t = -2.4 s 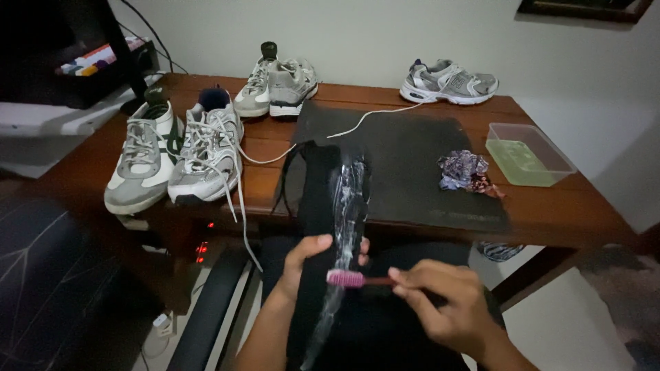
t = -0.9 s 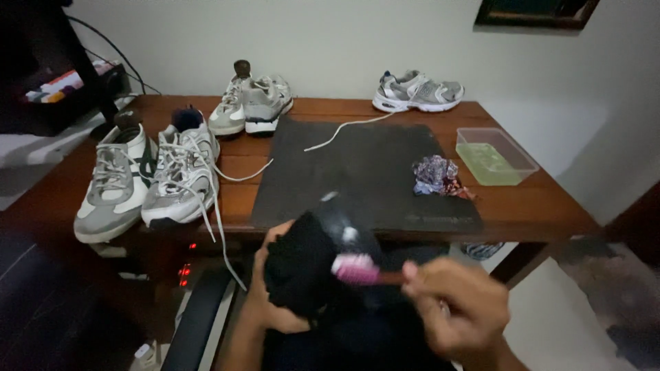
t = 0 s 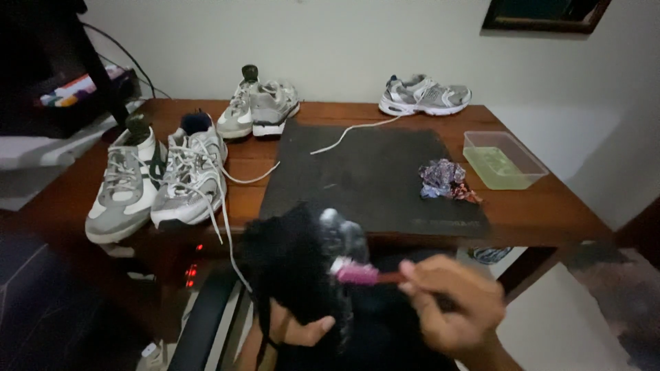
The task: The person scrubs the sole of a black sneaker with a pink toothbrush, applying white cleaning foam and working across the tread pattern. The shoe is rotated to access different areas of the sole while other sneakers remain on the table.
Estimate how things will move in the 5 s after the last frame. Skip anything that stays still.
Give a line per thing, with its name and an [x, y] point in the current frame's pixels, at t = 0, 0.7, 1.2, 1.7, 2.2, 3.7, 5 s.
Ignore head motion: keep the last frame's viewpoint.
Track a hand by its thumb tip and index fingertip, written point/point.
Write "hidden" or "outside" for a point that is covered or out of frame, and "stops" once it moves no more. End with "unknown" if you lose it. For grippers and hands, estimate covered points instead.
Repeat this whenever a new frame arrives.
black sneaker: [304, 268] [353, 275] [359, 266] [318, 277] [303, 264] [308, 268] [314, 273]
pink toothbrush: [390, 277] [390, 193] [471, 232] [377, 310] [400, 281] [404, 275] [387, 330]
left hand: [331, 317]/[314, 298] [316, 266]/[342, 298] [335, 271]/[296, 221] [298, 246]/[297, 220] [289, 236]/[279, 217] [300, 251]/[301, 247] [304, 259]/[308, 253]
right hand: [402, 285]/[401, 282] [374, 324]/[390, 188] [384, 277]/[429, 242] [383, 292]/[367, 271] [422, 301]/[413, 286] [423, 294]/[418, 290] [408, 314]/[409, 324]

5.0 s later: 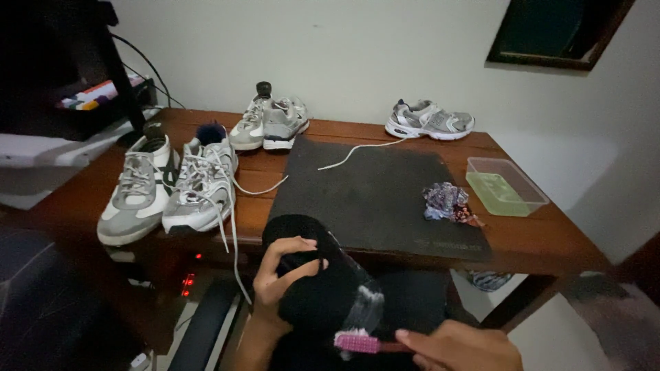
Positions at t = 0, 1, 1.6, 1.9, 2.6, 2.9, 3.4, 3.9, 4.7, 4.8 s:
black sneaker: [325, 283] [318, 275] [305, 271] [296, 278] [307, 285] [298, 276] [296, 275] [292, 276] [285, 271] [281, 271]
pink toothbrush: [392, 346] [347, 263] [341, 278] [320, 263] [324, 252] [326, 265] [324, 265] [332, 280] [333, 273] [328, 269]
left hand: [316, 270]/[321, 263] [341, 291]/[300, 247] [323, 276]/[301, 248] [324, 289]/[296, 258] [336, 295]/[299, 258] [327, 289]/[284, 255] [327, 288]/[291, 252] [314, 280]/[285, 250] [286, 272]/[257, 251] [272, 273]/[257, 256]
right hand: [414, 332]/[414, 342] [360, 280]/[353, 258] [359, 294]/[350, 275] [341, 285]/[329, 268] [343, 275]/[335, 253] [343, 286]/[332, 265] [344, 286]/[334, 268] [353, 297]/[340, 277] [353, 295]/[341, 277] [347, 292]/[336, 273]

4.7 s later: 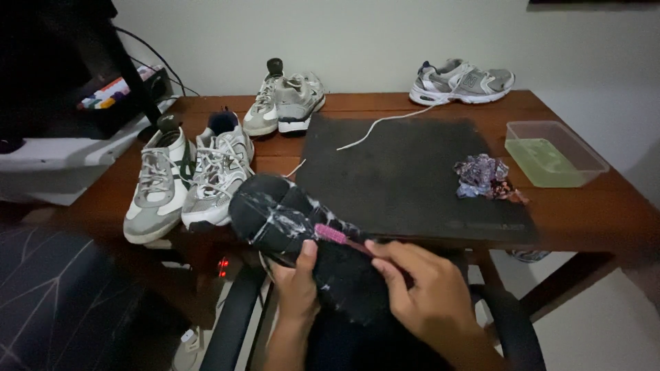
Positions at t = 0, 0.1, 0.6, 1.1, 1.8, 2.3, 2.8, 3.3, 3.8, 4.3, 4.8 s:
black sneaker: [309, 245] [306, 245] [283, 242] [276, 245] [260, 246] [273, 247] [287, 249] [270, 249] [276, 251] [285, 252] [273, 249]
pink toothbrush: [357, 245] [351, 241] [344, 267] [347, 277] [341, 280] [344, 275] [334, 267] [346, 284] [354, 286] [347, 277] [361, 286]
left hand: [310, 246]/[282, 227] [297, 247]/[282, 231] [273, 247]/[261, 232] [267, 248]/[257, 232] [242, 247]/[236, 230] [255, 249]/[257, 231] [262, 251]/[260, 231] [250, 249]/[249, 229] [250, 248]/[250, 236] [253, 250]/[256, 234] [238, 242]/[246, 229]
right hand: [377, 266]/[364, 249] [372, 263]/[360, 245] [361, 282]/[346, 265] [366, 293]/[351, 273] [358, 294]/[342, 281] [363, 293]/[349, 277] [356, 287]/[340, 268] [368, 299]/[352, 281] [374, 297]/[359, 287] [370, 293]/[356, 277] [379, 297]/[366, 287]

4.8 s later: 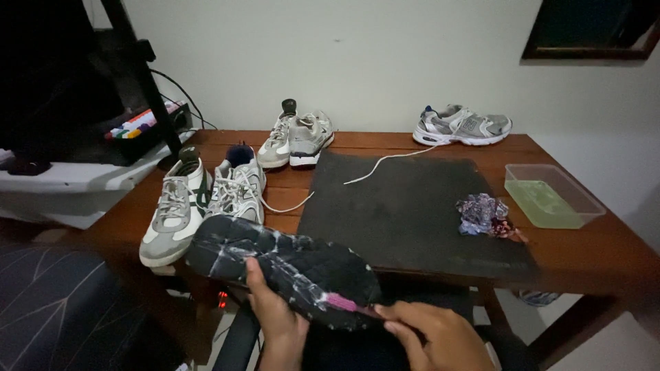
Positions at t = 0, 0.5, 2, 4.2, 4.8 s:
left hand: [253, 261]/[258, 250] [253, 259]/[260, 251] [264, 260]/[272, 259] unknown
right hand: [386, 322]/[372, 312] [387, 325]/[372, 309] [387, 313]/[372, 294] unknown

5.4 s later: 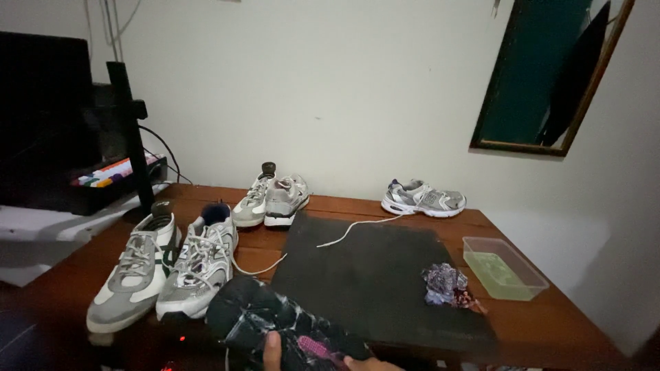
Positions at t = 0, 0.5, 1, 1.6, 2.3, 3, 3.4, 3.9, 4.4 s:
black sneaker: hidden [278, 338] [295, 332] [303, 323] [294, 322] [285, 320] [267, 321] [260, 317] [261, 320]
pink toothbrush: hidden outside [372, 363] [367, 354] [364, 359] [366, 359] outside outside [351, 370]

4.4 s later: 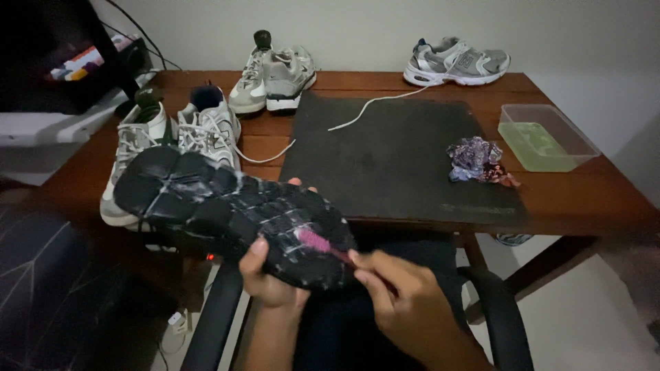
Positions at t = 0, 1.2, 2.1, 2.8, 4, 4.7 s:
black sneaker: [237, 216] [233, 211] [239, 215] [235, 221] [269, 226] [289, 225]
pink toothbrush: [341, 256] [344, 272] [346, 246] [350, 238] [362, 237] [362, 229]
left hand: [261, 243]/[272, 185] [248, 236]/[265, 182] [258, 247]/[273, 185] [264, 252]/[279, 188] [283, 258]/[312, 196] [304, 258]/[335, 201]
right hand: [359, 276]/[347, 264] [362, 288]/[349, 276] [363, 265]/[353, 255] [371, 258]/[362, 263] [382, 259]/[376, 263] [382, 254]/[373, 241]

